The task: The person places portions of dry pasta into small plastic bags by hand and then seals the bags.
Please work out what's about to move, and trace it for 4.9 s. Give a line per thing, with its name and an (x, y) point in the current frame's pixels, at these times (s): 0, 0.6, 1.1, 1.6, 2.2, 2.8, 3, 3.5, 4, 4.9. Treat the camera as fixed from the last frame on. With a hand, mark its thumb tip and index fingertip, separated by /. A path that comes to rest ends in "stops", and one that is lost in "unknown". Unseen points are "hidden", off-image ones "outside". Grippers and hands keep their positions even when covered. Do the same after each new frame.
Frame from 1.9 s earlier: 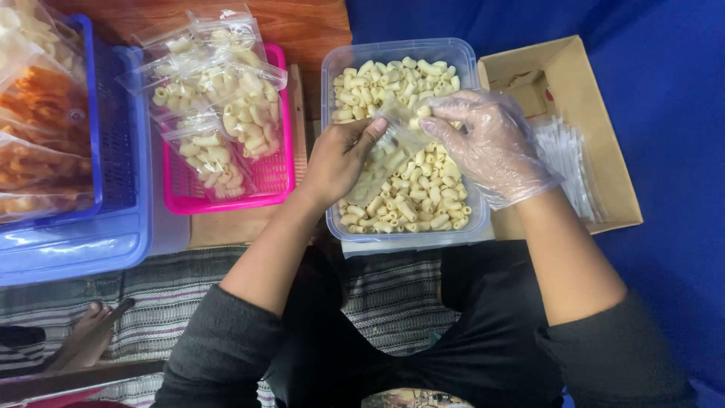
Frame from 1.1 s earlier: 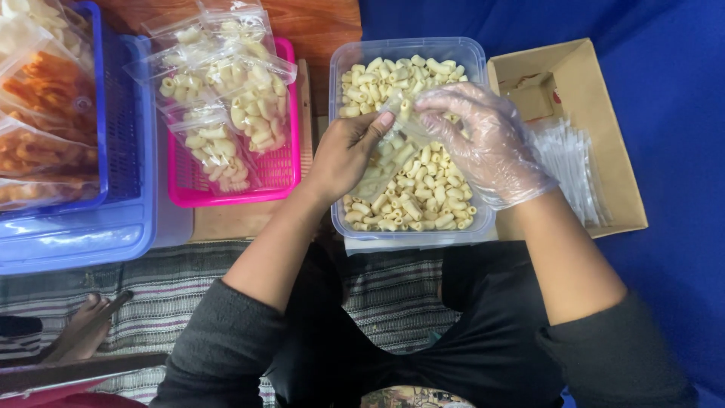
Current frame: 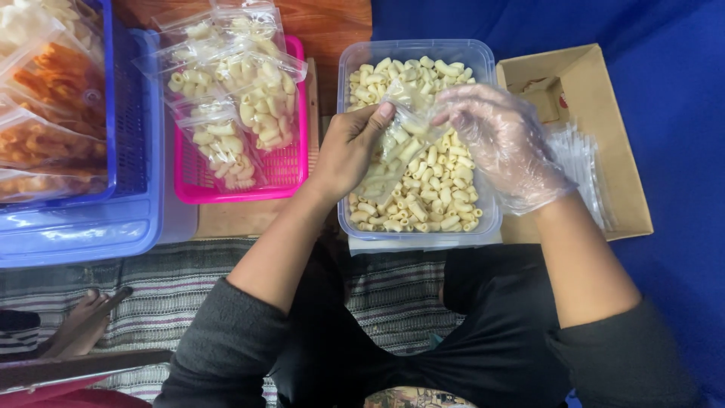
small clear zip bag of macaroni: (391, 153) (399, 155) (395, 167) (397, 164) (406, 165) (411, 163) (409, 167) (418, 175) (418, 185) (408, 161)
left hand: (387, 109)/(395, 135) (394, 116)/(404, 136) (410, 133)/(410, 140) (420, 119)/(426, 119) (410, 123)/(417, 123) (407, 113)/(404, 118) (407, 116)/(404, 119) (416, 126)/(411, 128) (422, 141)/(421, 141) (405, 118)/(401, 123)
right hand: (451, 114)/(441, 127) (454, 106)/(428, 122) (424, 131)/(417, 126) (417, 126)/(418, 111) (429, 121)/(433, 117) (432, 119)/(433, 122) (424, 124)/(426, 118) (428, 128)/(431, 124) (418, 140)/(423, 135) (433, 124)/(434, 125)

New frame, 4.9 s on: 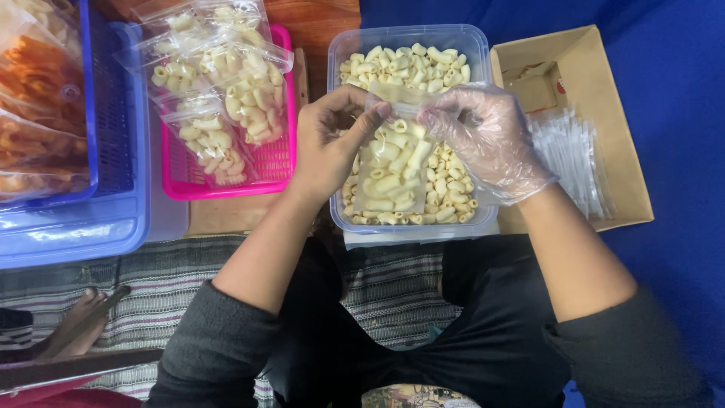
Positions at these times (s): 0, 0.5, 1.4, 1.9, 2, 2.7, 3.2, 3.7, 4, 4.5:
small clear zip bag of macaroni: (394, 153) (390, 129) (400, 118) (403, 120) (402, 121) (404, 135) (418, 140) (412, 143) (407, 131) (404, 127)
left hand: (390, 108)/(386, 113) (390, 111)/(383, 96) (395, 95)/(377, 51) (400, 88)/(390, 69) (392, 92)/(375, 76) (404, 129)/(391, 130) (418, 140)/(409, 134) (414, 140)/(402, 139) (434, 171)/(413, 64) (432, 168)/(421, 77)
right hand: (419, 113)/(421, 114) (390, 160)/(382, 143) (396, 142)/(394, 138) (399, 137)/(403, 146) (399, 144)/(393, 130) (414, 127)/(413, 122) (424, 147)/(426, 143) (423, 147)/(411, 136) (439, 133)/(429, 117) (439, 121)/(433, 98)

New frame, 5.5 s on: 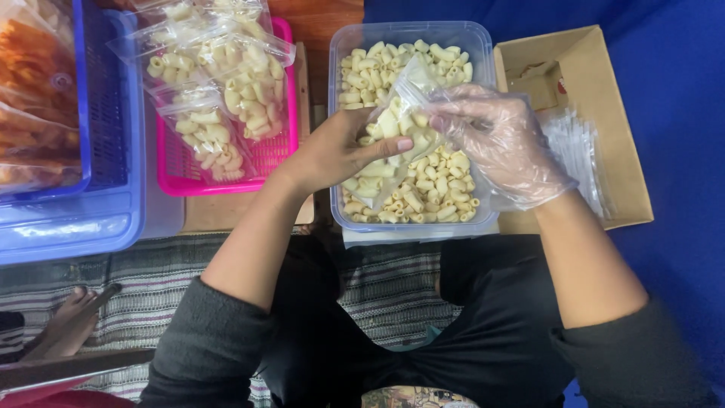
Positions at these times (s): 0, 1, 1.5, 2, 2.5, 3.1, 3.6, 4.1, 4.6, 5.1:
small clear zip bag of macaroni: (391, 138) (372, 175) (381, 173) (377, 173) (375, 175) (368, 191) (359, 200) (359, 211) (364, 209) (360, 183)
left hand: (408, 148)/(371, 153) (403, 119)/(405, 154) (419, 189)/(427, 118) (397, 204)/(415, 155) (401, 161)/(402, 164) (400, 152)/(395, 167) (404, 159)/(344, 172) (409, 173)/(347, 180) (415, 164)/(360, 181) (394, 135)/(345, 166)
right hand: (432, 124)/(426, 103) (404, 160)/(399, 161) (419, 140)/(404, 136) (416, 156)/(402, 151) (410, 143)/(405, 148) (418, 200)/(414, 178) (414, 212)/(399, 191) (405, 263)/(382, 138) (420, 141)/(370, 158) (394, 183)/(399, 165)

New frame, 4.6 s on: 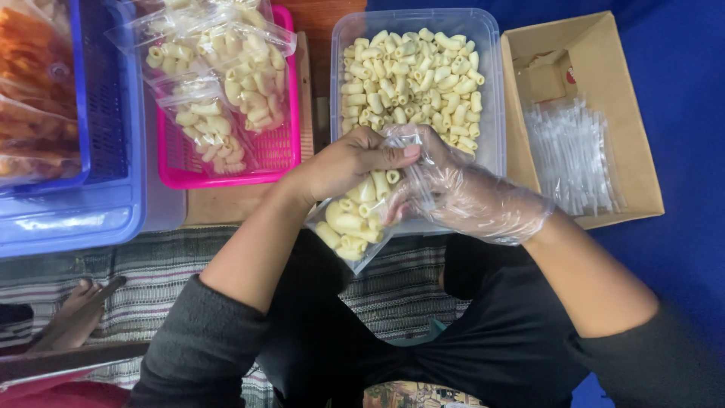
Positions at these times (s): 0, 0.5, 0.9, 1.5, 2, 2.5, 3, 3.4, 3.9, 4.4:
small clear zip bag of macaroni: (365, 204) (361, 177) (361, 177) (359, 190) (352, 202) (353, 206) (373, 164) (374, 152) (373, 153) (367, 155)
left hand: (417, 157)/(360, 175) (396, 127)/(346, 159) (399, 132)/(345, 158) (400, 137)/(359, 168) (401, 153)/(348, 175) (406, 161)/(354, 184) (398, 116)/(345, 149) (380, 100)/(371, 144) (373, 104)/(367, 144) (380, 107)/(363, 149)
right hand: (422, 133)/(371, 151) (395, 176)/(400, 158) (392, 183)/(402, 167) (422, 157)/(407, 134) (426, 142)/(398, 160) (424, 146)/(385, 166) (424, 170)/(422, 135) (428, 99)/(434, 110) (405, 211)/(411, 187) (417, 166)/(416, 159)

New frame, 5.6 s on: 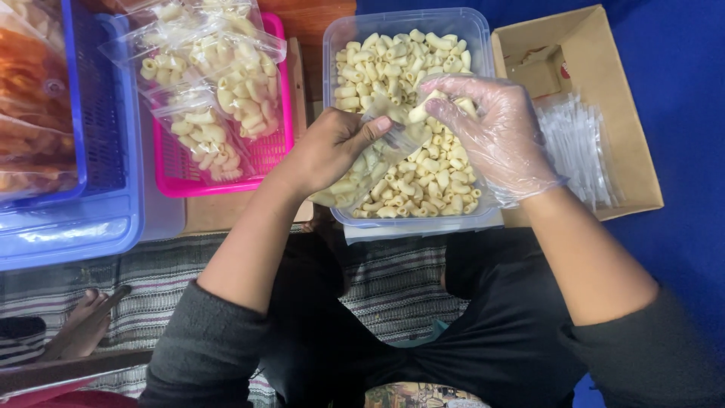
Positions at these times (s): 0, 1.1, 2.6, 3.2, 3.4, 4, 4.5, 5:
small clear zip bag of macaroni: (365, 161) (365, 160) (363, 170) (362, 171) (360, 168) (366, 173) stops
small handful of macaroni: (444, 108) (451, 111) (437, 120) (440, 135) (448, 127) (460, 137) stops
left hand: (390, 126)/(344, 155) (387, 123)/(356, 163) (390, 132)/(355, 166) (387, 135)/(357, 167) (390, 130)/(360, 169) (385, 129)/(349, 167) (386, 135)/(353, 172) (385, 134)/(362, 173)
right hand: (424, 102)/(422, 88) (426, 109)/(421, 98) (417, 121)/(408, 106) (415, 136)/(404, 130) (421, 129)/(411, 119) (429, 137)/(419, 141) (420, 129)/(418, 144) (427, 139)/(419, 138)

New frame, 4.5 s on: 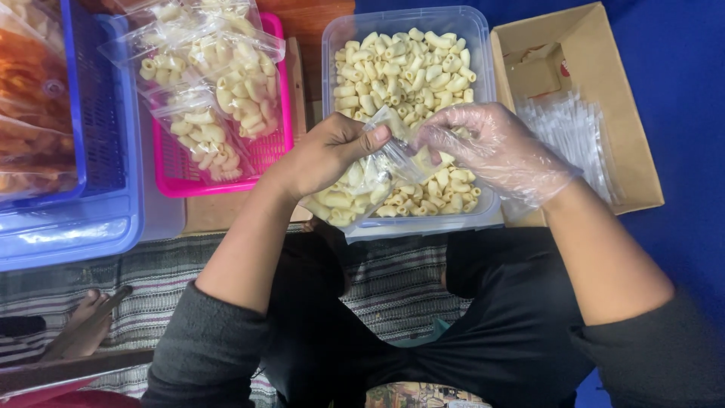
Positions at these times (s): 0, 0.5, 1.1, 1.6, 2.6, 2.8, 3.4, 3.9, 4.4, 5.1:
small clear zip bag of macaroni: (365, 176) (360, 174) (361, 179) (360, 187) (406, 135) (407, 133) (412, 137) (408, 138) (408, 137) (382, 157)
small handful of macaroni: (459, 135) (458, 134) (455, 138) (455, 153) (464, 118) (471, 118) (444, 130) hidden hidden hidden
left hand: (383, 134)/(349, 172) (382, 133)/(359, 172) (386, 140)/(349, 176) (389, 145)/(357, 183) (448, 170)/(406, 69) (437, 161)/(404, 69) (440, 169)/(410, 77) (435, 162)/(405, 71) (438, 166)/(409, 76) (388, 108)/(352, 143)
right hand: (416, 128)/(414, 143) (423, 138)/(416, 137) (413, 138)/(408, 149) (415, 174)/(412, 161) (424, 123)/(435, 137) (425, 123)/(436, 126) (451, 104)/(480, 153) (440, 102)/(421, 119) (422, 151)/(422, 166) (422, 134)/(429, 119)

